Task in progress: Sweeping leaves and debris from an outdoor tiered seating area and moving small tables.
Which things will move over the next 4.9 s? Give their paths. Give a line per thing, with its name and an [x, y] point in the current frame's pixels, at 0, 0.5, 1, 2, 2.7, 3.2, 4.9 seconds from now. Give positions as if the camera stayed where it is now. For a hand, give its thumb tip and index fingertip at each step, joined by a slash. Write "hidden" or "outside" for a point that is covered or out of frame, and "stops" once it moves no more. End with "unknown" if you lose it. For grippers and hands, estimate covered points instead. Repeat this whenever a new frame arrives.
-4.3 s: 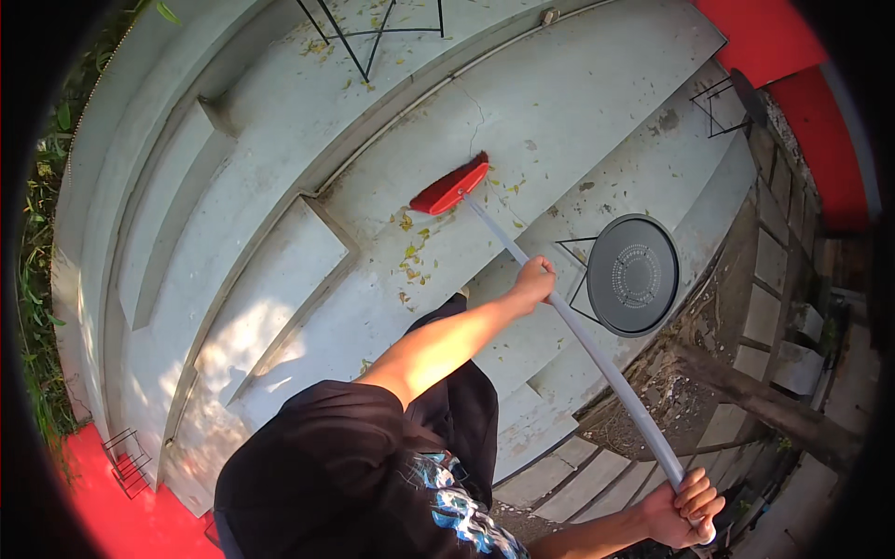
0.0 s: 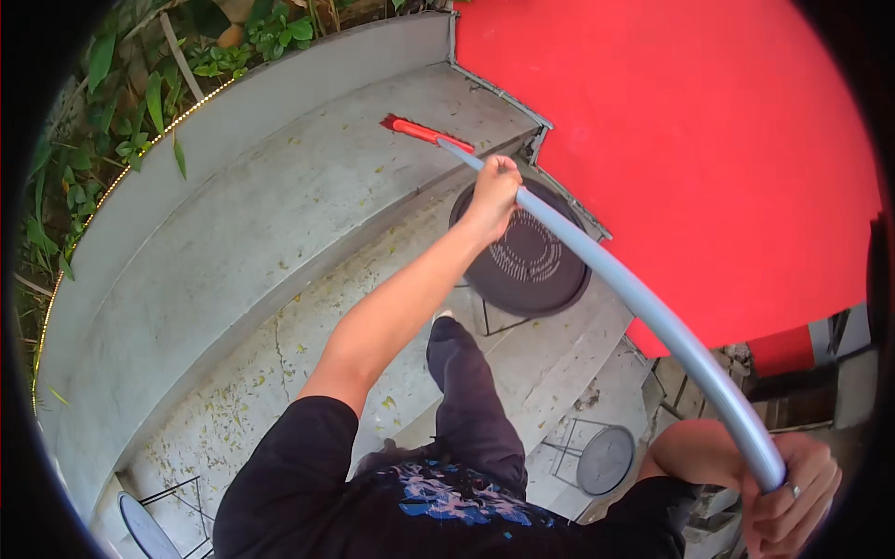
red broom with grey handle: [538, 208] [596, 14] [552, 15] [482, 9] outside outside outside
left hand: [525, 181]/[517, 168] [575, 61]/[574, 61] [545, 55]/[552, 56] [493, 58]/[493, 55] [475, 38]/[474, 35] [489, 31]/[488, 29] [527, 31]/[521, 29]

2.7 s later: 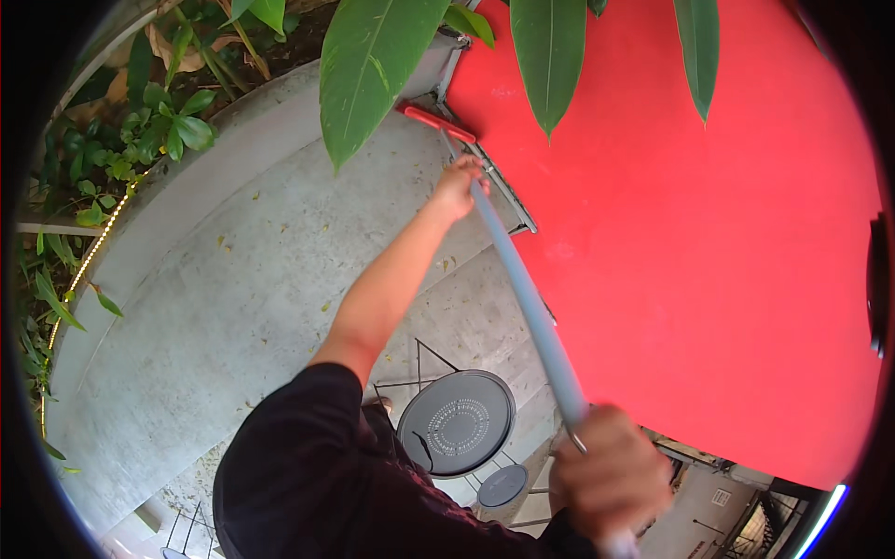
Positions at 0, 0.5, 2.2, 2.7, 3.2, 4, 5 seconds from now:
red broom with grey handle: [484, 207] [524, 220] [558, 283] [524, 364] [422, 398] [435, 248] [492, 225]
left hand: [484, 175]/[485, 168] [508, 184]/[509, 176] [560, 263]/[553, 251] [528, 344]/[521, 330] [490, 383]/[480, 371] [450, 206]/[442, 197] [488, 199]/[486, 187]
right hand: [605, 488]/[612, 492] [669, 551]/[658, 516] unknown

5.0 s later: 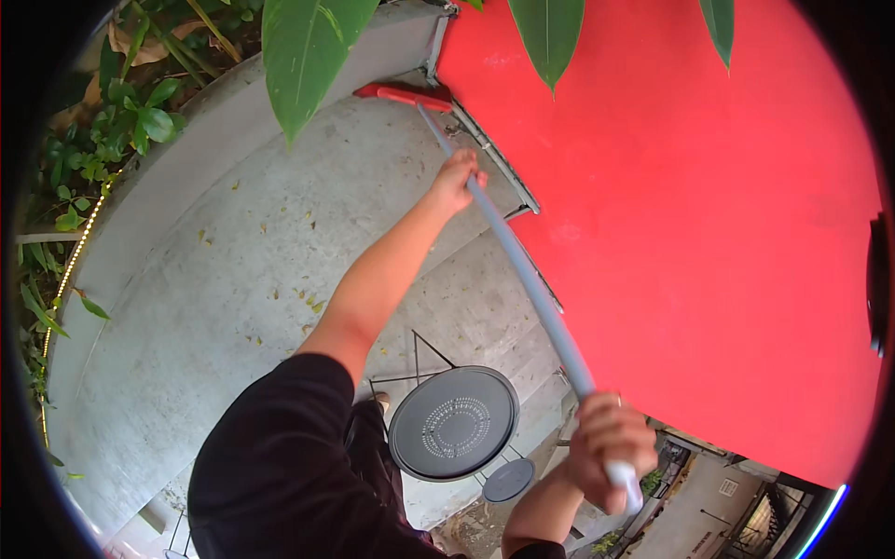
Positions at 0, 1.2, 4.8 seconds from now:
red broom with grey handle: [481, 198] [265, 397] [312, 530]
left hand: [482, 175]/[479, 161] [287, 269]/[269, 269] [287, 518]/[275, 510]
right hand: [617, 498]/[610, 459] outside unknown

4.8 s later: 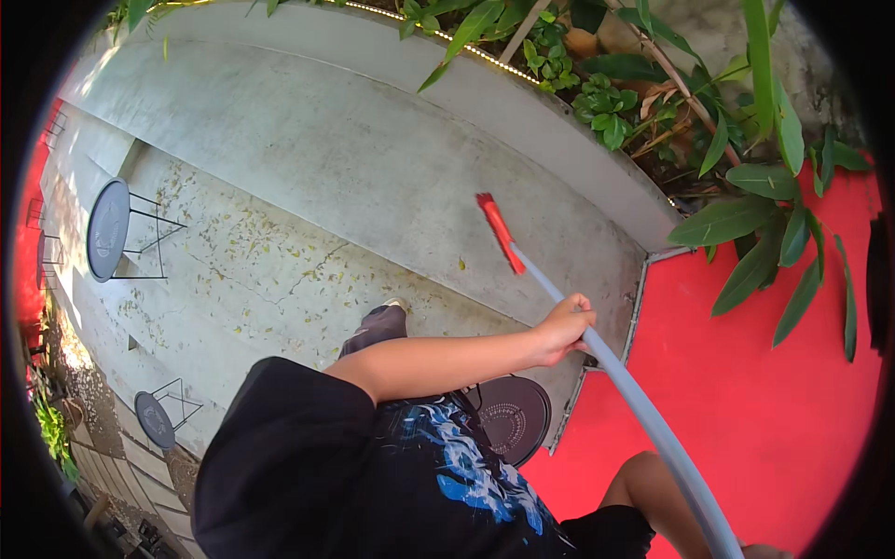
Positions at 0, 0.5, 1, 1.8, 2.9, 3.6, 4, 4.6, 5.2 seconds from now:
red broom with grey handle: [590, 338] [501, 362] [484, 213] [256, 100] [488, 405] [543, 376] [552, 417] [519, 458] [608, 457]
small round black metal table: [503, 423] [503, 423] [503, 423] [503, 423] [503, 423] [503, 423] [503, 423] [488, 420] [544, 413]
left hand: [588, 318]/[583, 309] [500, 343]/[490, 336] [516, 193]/[510, 184] [345, 105]/[333, 103] [475, 313]/[453, 284] [507, 431]/[504, 423] [500, 372]/[501, 359] [490, 369]/[478, 371] [547, 349]/[531, 355]

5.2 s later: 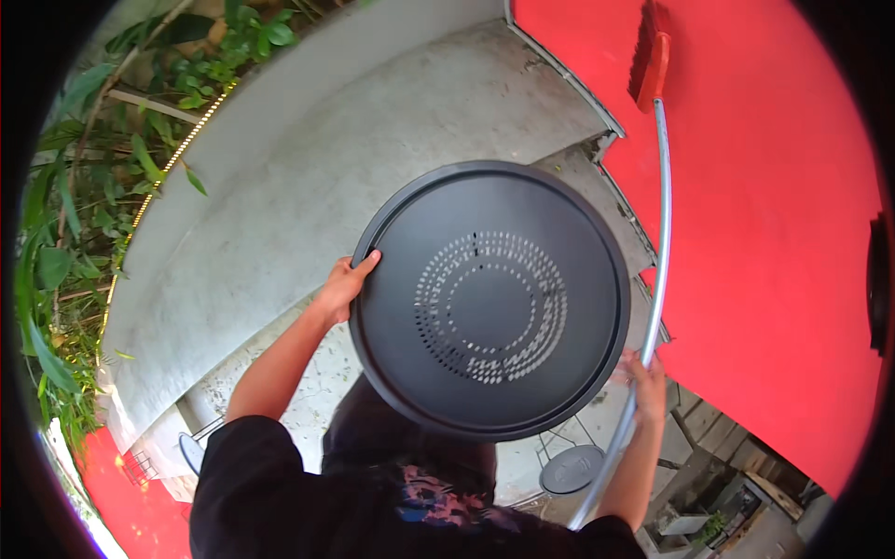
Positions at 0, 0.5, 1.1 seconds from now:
red broom with grey handle: [663, 266] [632, 241] [625, 314]
small round black metal table: [489, 302] [385, 134] [372, 85]
left hand: [378, 253]/[387, 270] [278, 185]/[296, 184] [292, 126]/[305, 125]
right hand: [630, 358]/[631, 355] [628, 356]/[633, 363] [611, 394]/[613, 402]

